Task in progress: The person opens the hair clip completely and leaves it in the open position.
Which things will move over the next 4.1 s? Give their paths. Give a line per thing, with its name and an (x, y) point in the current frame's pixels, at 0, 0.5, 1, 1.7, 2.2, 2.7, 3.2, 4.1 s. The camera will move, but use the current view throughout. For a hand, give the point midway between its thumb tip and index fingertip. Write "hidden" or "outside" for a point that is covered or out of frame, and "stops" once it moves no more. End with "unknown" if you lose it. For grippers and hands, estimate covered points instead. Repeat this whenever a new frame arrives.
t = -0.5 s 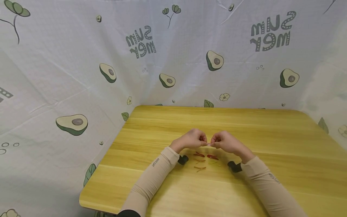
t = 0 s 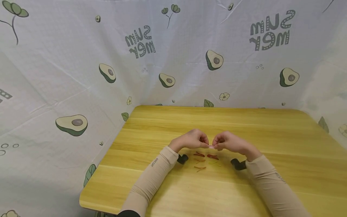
pink hair clip: (211, 146) (213, 150) (214, 154) (214, 156) (214, 160) (215, 164) (215, 168) (217, 170)
left hand: (215, 148) (216, 152) (216, 155) (217, 159) (217, 163) (218, 167) (217, 171) (218, 173)
right hand: (221, 149) (224, 151) (225, 155) (225, 157) (225, 161) (226, 165) unknown

